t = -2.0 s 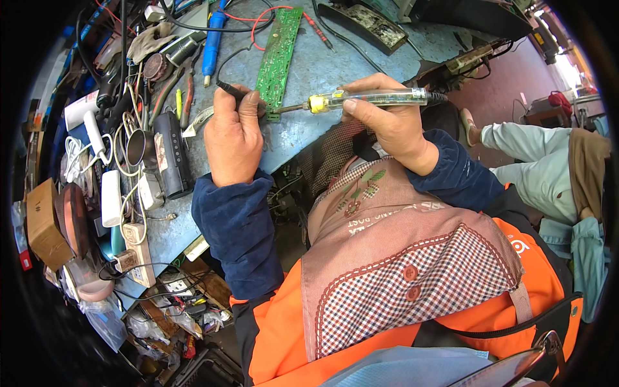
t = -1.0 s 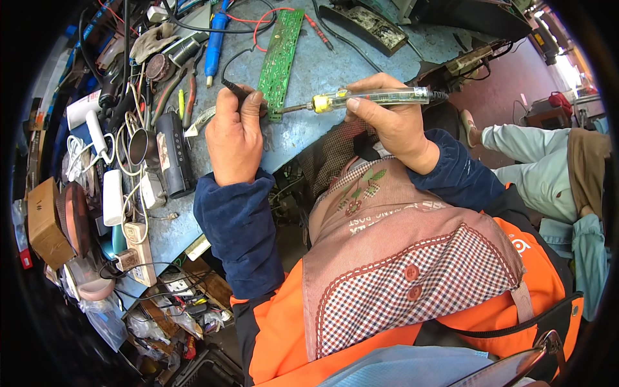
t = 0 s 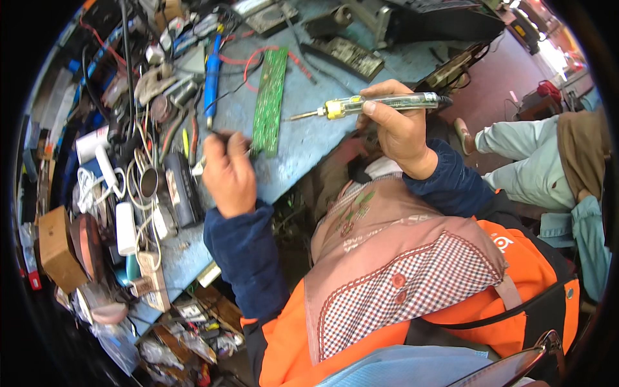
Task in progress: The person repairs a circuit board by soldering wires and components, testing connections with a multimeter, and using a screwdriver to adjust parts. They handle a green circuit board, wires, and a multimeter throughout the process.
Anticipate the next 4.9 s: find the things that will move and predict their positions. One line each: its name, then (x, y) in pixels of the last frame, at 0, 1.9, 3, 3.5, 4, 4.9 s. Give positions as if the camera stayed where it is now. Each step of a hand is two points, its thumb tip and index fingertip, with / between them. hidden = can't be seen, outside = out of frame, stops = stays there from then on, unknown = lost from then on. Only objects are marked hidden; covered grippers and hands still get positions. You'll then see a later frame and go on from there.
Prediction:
soldering iron with clear handle and yellow collar: (372, 104) (389, 24) stops
translucent plastic parts box: hidden hidden (186, 125) (216, 140) (220, 144) (222, 142)
black tweezers: (228, 140) (209, 157) hidden hidden hidden hidden
right hand: (369, 104)/(364, 94) (316, 151)/(314, 145) (277, 146)/(281, 151) (257, 145)/(274, 159) (268, 134)/(280, 149) (257, 117)/(248, 110)

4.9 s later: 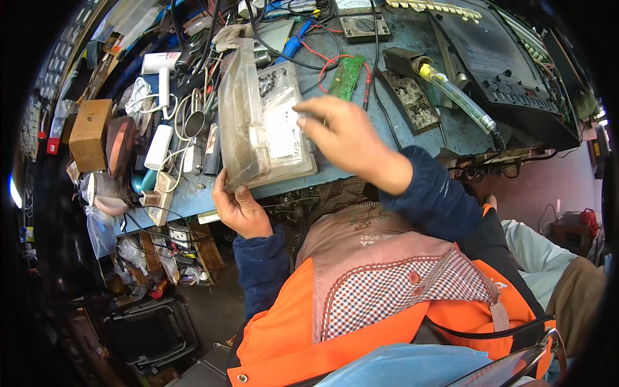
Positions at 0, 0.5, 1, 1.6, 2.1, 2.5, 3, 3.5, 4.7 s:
translucent plastic parts box: (268, 123) (268, 124) (266, 126) (267, 121) (268, 123) (268, 123) (206, 103) (102, 7) outside
tiny push-button switch: hidden hidden (270, 87) (289, 82) hidden hidden hidden hidden hidden
left hand: (242, 186)/(225, 172) (230, 189)/(222, 171) (230, 189)/(222, 172) (240, 185)/(224, 170) (244, 170)/(245, 168) (254, 169)/(246, 160) (169, 173)/(170, 152) (89, 33)/(78, 30) outside
right hand: (301, 122)/(297, 111) (282, 85)/(282, 81) (279, 87)/(279, 82) (299, 72)/(294, 72) (297, 148)/(319, 153) (298, 159)/(326, 160) (297, 160)/(303, 158) (349, 166)/(356, 165) (355, 169)/(358, 165)

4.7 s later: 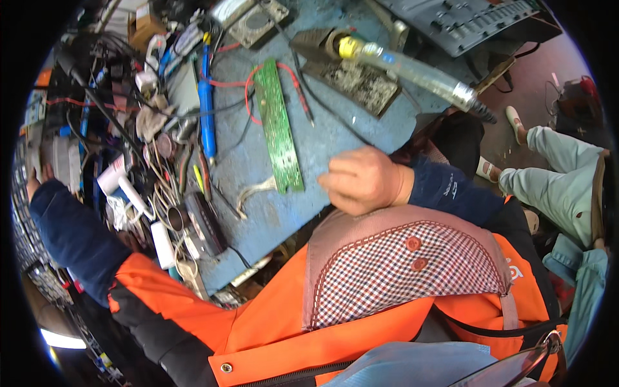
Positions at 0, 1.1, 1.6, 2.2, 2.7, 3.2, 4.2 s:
long green and orange circuit board with wires: (277, 126) (197, 108) (203, 107) (212, 109) (218, 110) (234, 105) (235, 102)
tiny push-button switch: hidden hidden (285, 91) (265, 130) (253, 158) stops
left hand: (35, 157)/(35, 152) (188, 117)/(196, 87) (181, 107)/(201, 87) (170, 105)/(215, 87) (176, 111)/(225, 89) (197, 99)/(238, 86) (202, 99)/(242, 84)
right hand: (333, 188)/(333, 185) (311, 111)/(294, 102) (302, 103)/(289, 91) (289, 217)/(282, 212) (263, 164)/(256, 158) (266, 157)/(255, 152) (266, 160)/(259, 153)

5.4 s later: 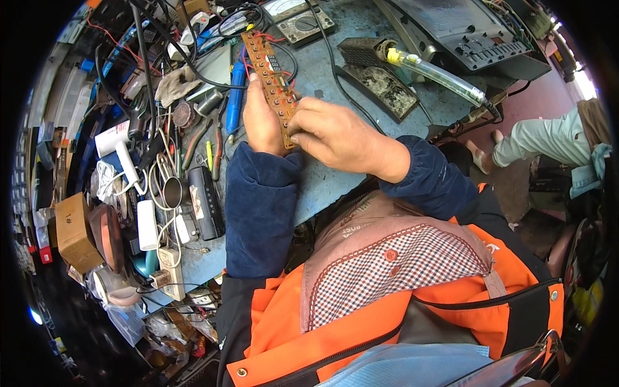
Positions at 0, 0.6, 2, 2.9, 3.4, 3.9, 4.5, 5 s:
long green and orange circuit board with wires: (272, 87) (274, 86) (271, 89) (269, 77) (258, 82) (272, 68) (275, 68) (279, 70)
tiny push-button switch: (289, 137) (291, 138) (297, 138) (317, 128) hidden hidden hidden hidden
left hand: (250, 78)/(279, 74) (254, 81)/(281, 79) (248, 84)/(277, 77) (263, 78)/(269, 65) (255, 87)/(255, 73) (275, 77)/(266, 65) (297, 83)/(273, 68) (299, 83)/(276, 69)
right hand: (300, 142)/(297, 132) (300, 139)/(297, 132) (306, 147)/(301, 128) (320, 126)/(322, 121) (313, 132)/(312, 125) (327, 119)/(325, 102) (338, 95)/(327, 90) (336, 99)/(325, 97)

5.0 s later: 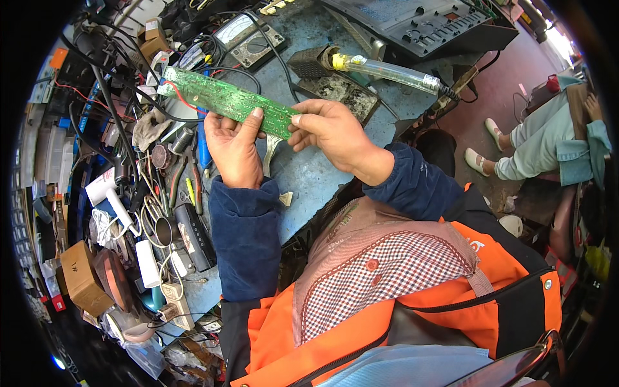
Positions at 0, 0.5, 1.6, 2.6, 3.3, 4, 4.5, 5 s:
soldering iron with clear handle and yellow collar: (383, 70) (383, 70) (383, 70) (453, 105) (397, 139) (387, 142) stops
long green and orange circuit board with wires: (232, 102) (229, 101) (260, 108) (300, 141) stops
spool of solder wire: (181, 140) (181, 140) (181, 140) (169, 134) (203, 163) stops
left hand: (256, 109)/(233, 99) (255, 112)/(229, 98) (280, 130)/(266, 108) (177, 135)/(167, 138) (266, 188)/(263, 184) (304, 195)/(304, 188) stops
right hand: (294, 116)/(285, 116) (292, 121)/(282, 118) (308, 147)/(304, 152) (464, 106)/(452, 84) (394, 140)/(393, 124) (384, 144)/(380, 131) (387, 144)/(383, 134) (387, 148)/(385, 134)

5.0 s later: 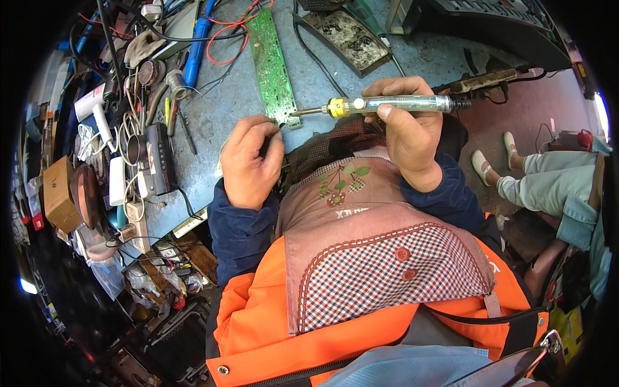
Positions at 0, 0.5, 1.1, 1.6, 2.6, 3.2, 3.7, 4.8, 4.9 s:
left hand: (275, 133)/(275, 127) (276, 131)/(276, 127) (276, 130)/(277, 126) (276, 133)/(276, 129) (276, 133)/(277, 129) (277, 132)/(278, 128) (281, 132)/(280, 127) (258, 132)/(255, 130) (242, 139)/(239, 138)
right hand: (382, 107)/(385, 91) (377, 109)/(379, 94) (378, 109)/(378, 95) (381, 108)/(385, 93) (381, 106)/(379, 93) (389, 105)/(387, 91) (384, 108)/(383, 94) (387, 110)/(387, 94) (398, 106)/(401, 88)

